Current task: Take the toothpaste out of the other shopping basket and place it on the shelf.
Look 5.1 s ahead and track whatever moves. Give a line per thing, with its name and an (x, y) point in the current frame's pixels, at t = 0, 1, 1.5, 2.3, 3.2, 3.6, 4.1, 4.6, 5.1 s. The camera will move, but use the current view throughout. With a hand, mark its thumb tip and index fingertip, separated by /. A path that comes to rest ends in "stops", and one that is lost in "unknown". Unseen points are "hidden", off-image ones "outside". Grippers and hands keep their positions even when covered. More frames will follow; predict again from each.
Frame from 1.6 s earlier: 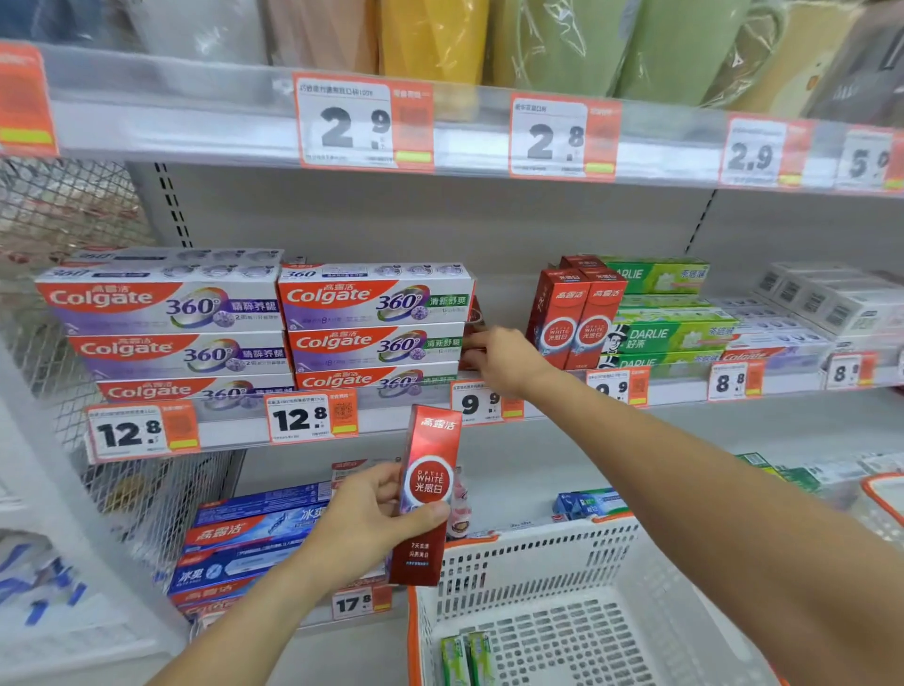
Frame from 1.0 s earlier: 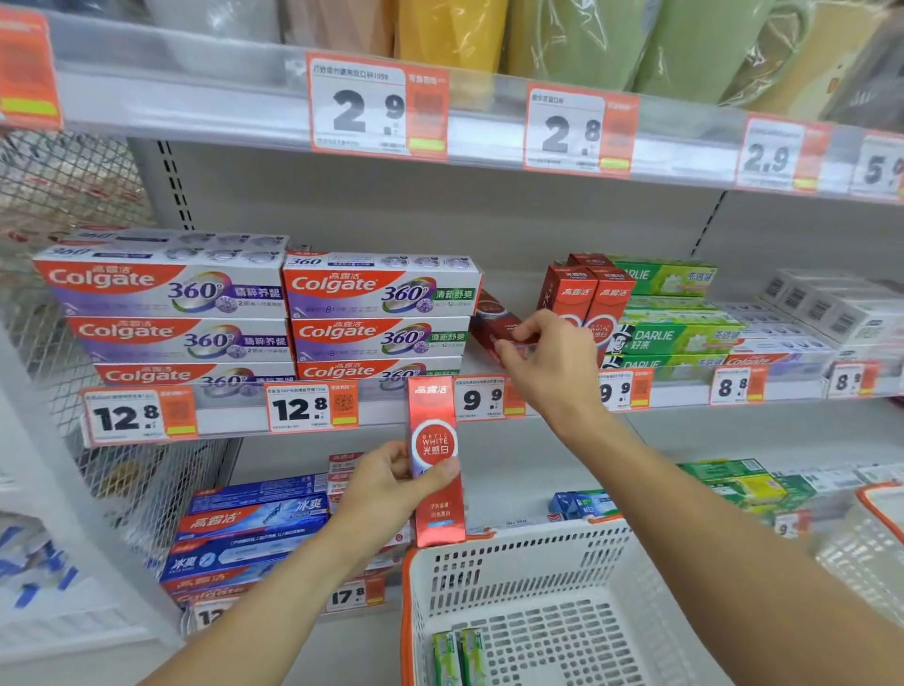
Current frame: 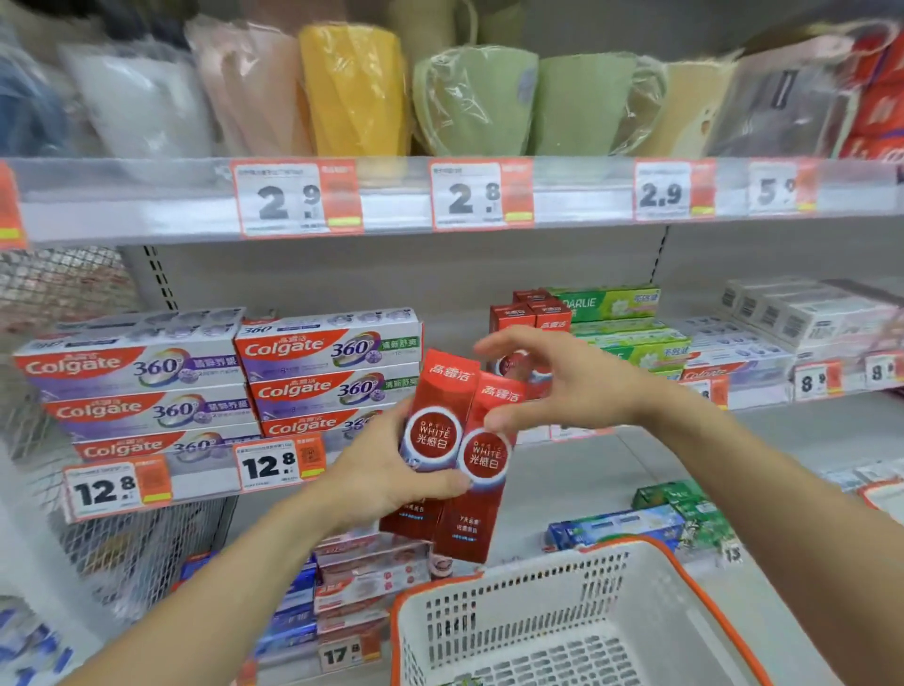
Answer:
red Colgate Optic White toothpaste box: (431, 443) (453, 329) (444, 334) (438, 351) (436, 359) stops
red Colgate Optic White toothpaste box: (482, 467) (494, 336) (483, 334) (472, 346) (483, 363) stops
green Darlie toothpaste box: outside outside outside outside outside outside outside outside (547, 626)
green Darlie toothpaste box: outside outside outside outside outside outside outside outside (516, 621)
left hand: (470, 488)/(458, 422) (392, 352)/(406, 292) (387, 365)/(402, 289) (391, 359)/(402, 292) (417, 333)/(408, 282) (475, 619)/(467, 614) outside outside (555, 621)/(539, 597)
right hand: (486, 422)/(473, 351) (495, 315)/(487, 272) (464, 311)/(458, 269) (449, 329)/(442, 292) (456, 326)/(456, 289) (517, 559)/(524, 567) outside outside (530, 659)/(534, 620)

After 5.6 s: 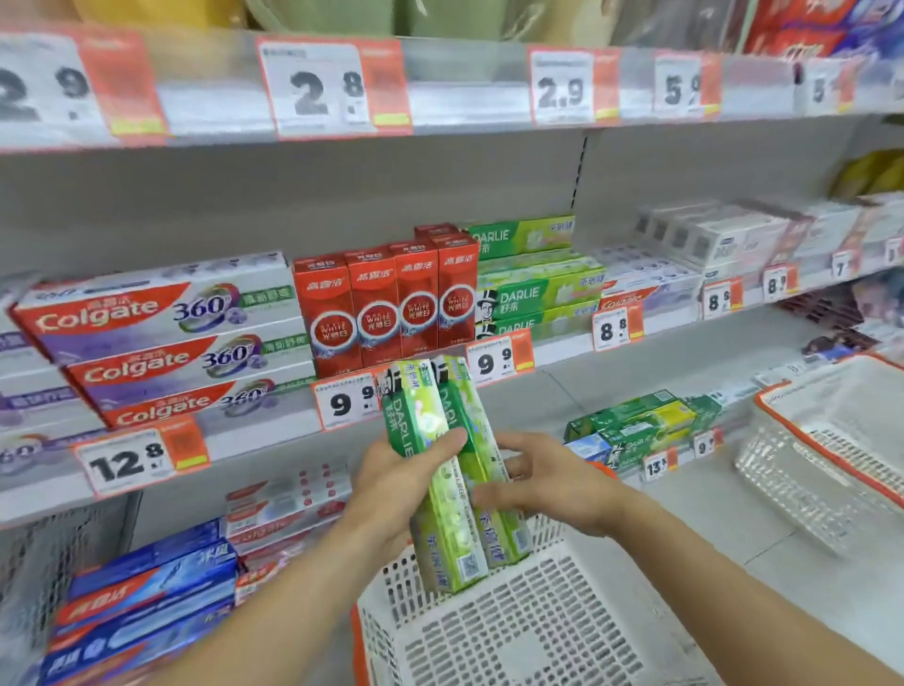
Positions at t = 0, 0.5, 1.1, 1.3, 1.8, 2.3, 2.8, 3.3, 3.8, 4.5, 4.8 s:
green Darlie toothpaste box: (484, 460) (558, 427) (582, 331) (568, 235) (521, 243) (524, 219) stops
green Darlie toothpaste box: (435, 477) (514, 444) (523, 435) (530, 415) (519, 381) (582, 314) (548, 253) stops
left hand: (465, 435)/(459, 431) (521, 419)/(519, 415) (526, 405)/(498, 409) (531, 393)/(511, 393) (517, 363)/(507, 364) (568, 342)/(519, 317) (485, 271)/(433, 193) (474, 275)/(436, 215) (472, 272)/(433, 216) (471, 269)/(435, 208) (473, 269)/(436, 208)
right hand: (472, 491)/(460, 450) (574, 446)/(547, 430) (599, 369)/(602, 324) (591, 258)/(588, 212) (543, 234)/(536, 224) (611, 350)/(593, 306) (556, 266)/(536, 227) (538, 295)/(510, 214) (539, 296)/(511, 221) (532, 294)/(478, 219) (526, 296)/(479, 220)

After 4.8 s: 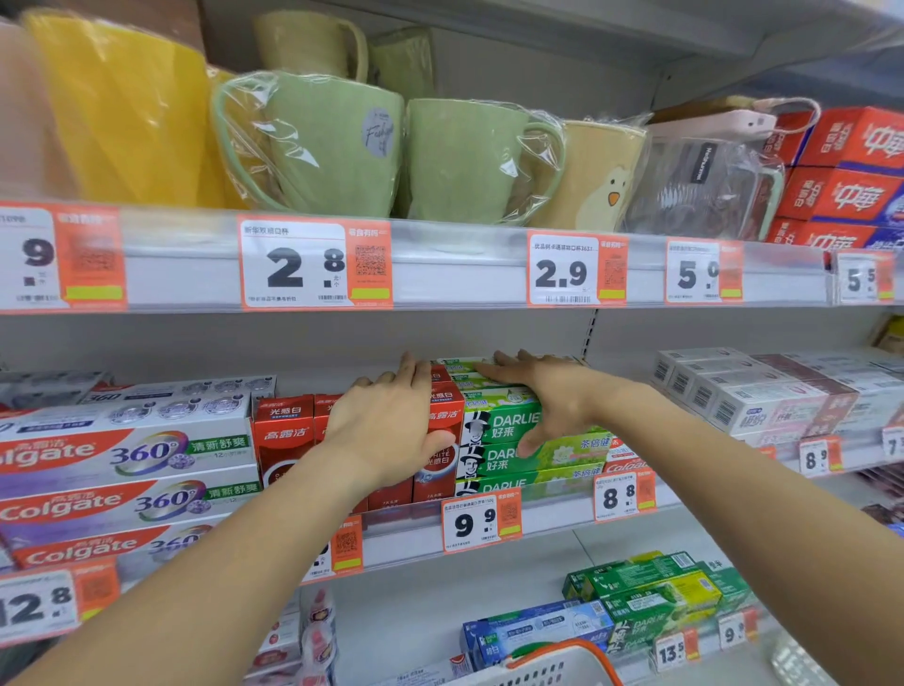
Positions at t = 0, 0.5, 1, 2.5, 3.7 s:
left hand: (457, 423)/(430, 349) (455, 428)/(427, 353) (422, 436)/(397, 360) outside outside
right hand: (518, 452)/(478, 358) (515, 448)/(485, 358) (486, 466)/(481, 408) (206, 481)/(192, 390) (182, 472)/(127, 384)

